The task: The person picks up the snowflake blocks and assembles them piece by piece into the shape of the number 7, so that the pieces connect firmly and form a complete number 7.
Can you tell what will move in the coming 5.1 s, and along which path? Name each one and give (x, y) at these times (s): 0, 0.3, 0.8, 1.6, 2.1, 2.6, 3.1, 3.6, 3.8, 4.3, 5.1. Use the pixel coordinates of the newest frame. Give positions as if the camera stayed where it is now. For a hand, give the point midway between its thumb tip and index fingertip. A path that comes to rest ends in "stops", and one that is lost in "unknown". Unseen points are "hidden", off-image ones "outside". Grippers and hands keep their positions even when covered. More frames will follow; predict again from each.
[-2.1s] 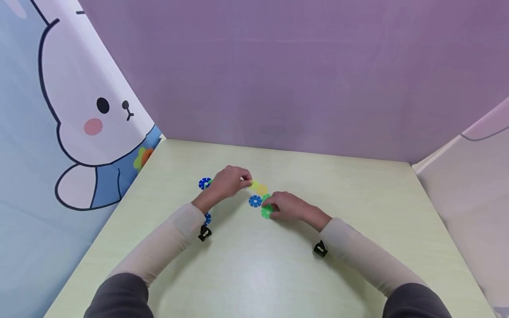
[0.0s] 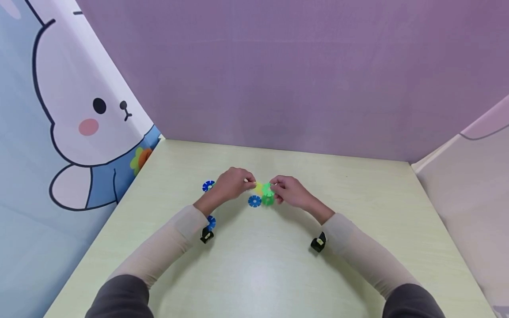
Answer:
green snowflake block: (268, 200) (268, 200) (268, 200) (268, 200) (268, 200) (268, 200) (268, 200) (269, 197) (269, 197) (273, 195) (273, 187)
right hand: (268, 188) (267, 188) (267, 189) (265, 188) (264, 188) (268, 191) (266, 199) (267, 197) (268, 197) (273, 196) (272, 192)

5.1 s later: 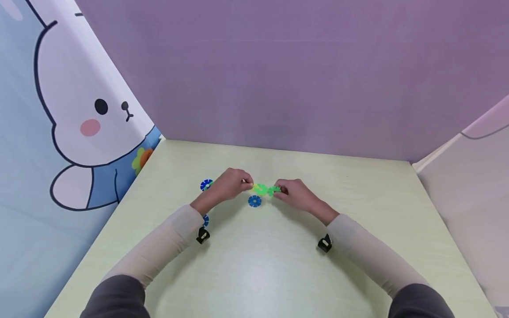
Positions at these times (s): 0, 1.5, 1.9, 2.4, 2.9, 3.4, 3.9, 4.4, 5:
multicolored snowflake block chain: (207, 185) (208, 183) (208, 184) (207, 184) (205, 185) (198, 185) (191, 186) stops
green snowflake block: (260, 189) (263, 188) (263, 188) (263, 186) (261, 190) (255, 189) (248, 189) stops
green snowflake block: (273, 190) (271, 187) (271, 186) (269, 186) (268, 187) (262, 188) (256, 187) stops
left hand: (251, 187) (255, 187) (254, 186) (260, 186) (263, 189) (257, 187) (250, 187) stops
right hand: (272, 194) (271, 191) (270, 191) (267, 191) (266, 192) (267, 192) (266, 190) (262, 190) (263, 193)

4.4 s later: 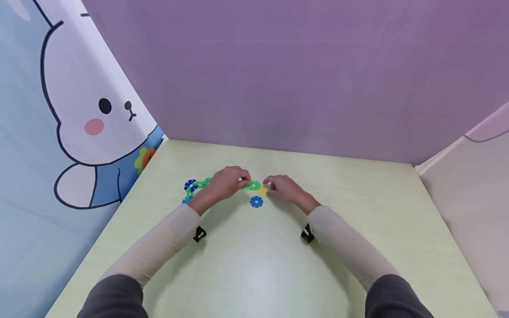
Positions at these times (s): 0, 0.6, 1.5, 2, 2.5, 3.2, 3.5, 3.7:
multicolored snowflake block chain: (191, 185) (192, 185) (196, 186) (199, 186) (201, 188) (204, 183) (203, 183) (206, 180)
green snowflake block: (247, 187) (249, 187) (251, 188) (255, 189) (257, 189) (258, 187) (257, 187) (257, 181)
green snowflake block: (254, 185) (256, 185) (259, 186) (261, 186) stops
yellow snowflake block: (263, 191) (266, 191) (273, 190) (273, 188) stops
left hand: (249, 185) (250, 186) (253, 186) (256, 186) (258, 186) (261, 185) (259, 185) (265, 183)
right hand: (264, 188) (265, 192) (273, 188) (273, 186) stops

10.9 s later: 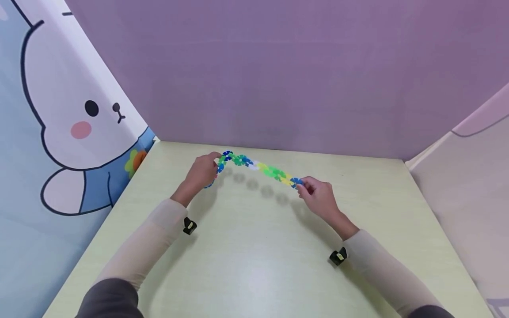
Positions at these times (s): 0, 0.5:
multicolored snowflake block chain: (228, 156) (239, 157)
green snowflake block: (269, 171) (272, 183)
green snowflake block: (278, 174) (280, 187)
yellow snowflake block: (287, 180) (287, 193)
blue snowflake block: (297, 183) (297, 197)
right hand: (296, 187) (295, 202)

